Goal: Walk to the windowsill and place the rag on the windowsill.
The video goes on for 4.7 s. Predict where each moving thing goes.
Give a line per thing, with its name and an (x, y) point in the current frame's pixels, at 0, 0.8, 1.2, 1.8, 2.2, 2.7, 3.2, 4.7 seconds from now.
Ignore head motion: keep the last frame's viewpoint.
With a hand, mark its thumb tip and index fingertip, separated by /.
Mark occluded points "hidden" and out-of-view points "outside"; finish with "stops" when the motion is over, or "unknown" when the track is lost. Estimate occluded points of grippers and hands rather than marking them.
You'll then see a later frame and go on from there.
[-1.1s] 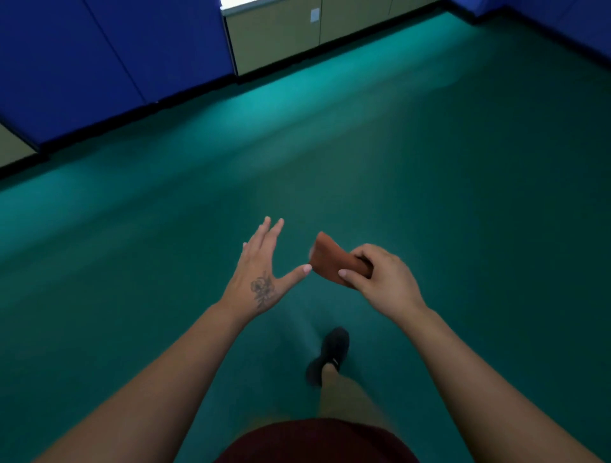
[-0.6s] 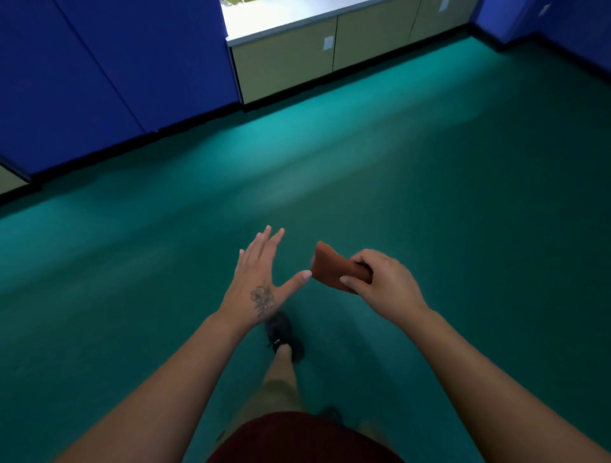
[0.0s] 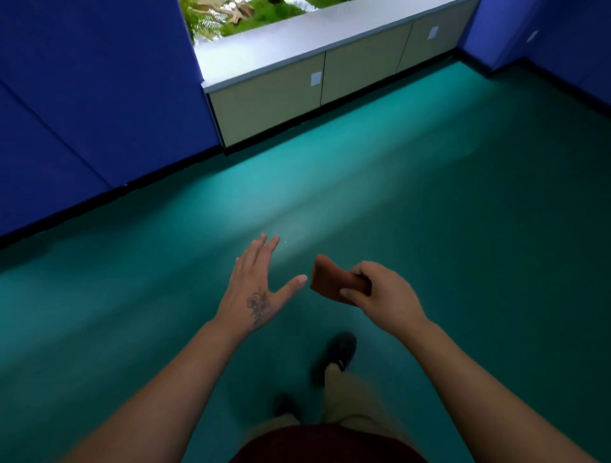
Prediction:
reddish-brown rag: (334, 281) (329, 104) (308, 55) (302, 7) outside outside outside (248, 51)
left hand: (302, 278)/(276, 237) (313, 90)/(295, 93) (291, 47)/(282, 52) (292, 10)/(284, 16) outside outside outside (245, 52)/(238, 48)
right hand: (343, 293)/(352, 282) (335, 107)/(340, 103) (312, 58)/(317, 54) (308, 10)/(311, 8) outside outside outside (250, 51)/(247, 47)

